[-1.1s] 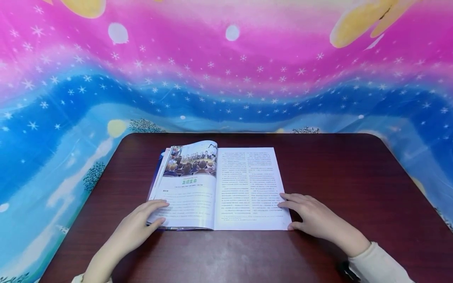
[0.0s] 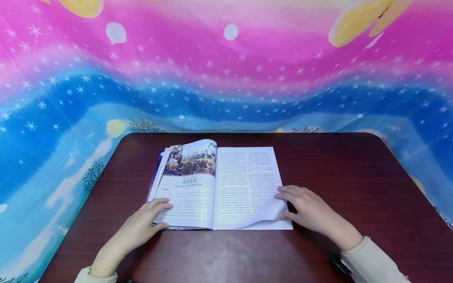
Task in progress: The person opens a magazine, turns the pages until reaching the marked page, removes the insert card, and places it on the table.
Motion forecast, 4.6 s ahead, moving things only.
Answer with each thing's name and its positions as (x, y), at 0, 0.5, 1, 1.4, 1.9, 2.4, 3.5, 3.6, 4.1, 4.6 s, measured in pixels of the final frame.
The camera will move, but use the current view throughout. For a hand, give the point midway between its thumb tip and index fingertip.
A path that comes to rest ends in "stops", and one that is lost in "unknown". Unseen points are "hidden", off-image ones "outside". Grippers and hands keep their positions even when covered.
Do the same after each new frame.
left hand: (172, 216) (172, 215) (195, 202) (226, 199) (241, 191) (230, 188) (156, 194) (154, 196) (154, 206) (168, 208)
right hand: (280, 208) (272, 194) (262, 186) (254, 183) (246, 183) (247, 181) (275, 210) (278, 212) (283, 213) (283, 214)

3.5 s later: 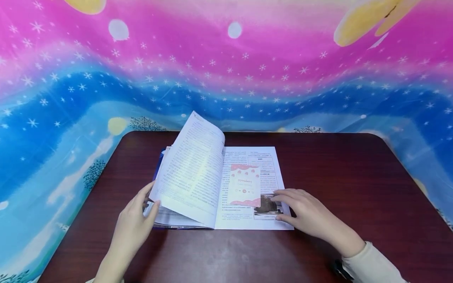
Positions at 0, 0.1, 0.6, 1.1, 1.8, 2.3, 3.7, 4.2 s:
left hand: (157, 193) (155, 195) (155, 205) (169, 207) (175, 213) stops
right hand: (277, 210) (279, 212) (284, 214) (285, 215) (285, 215) (276, 198) (251, 172) (254, 170)

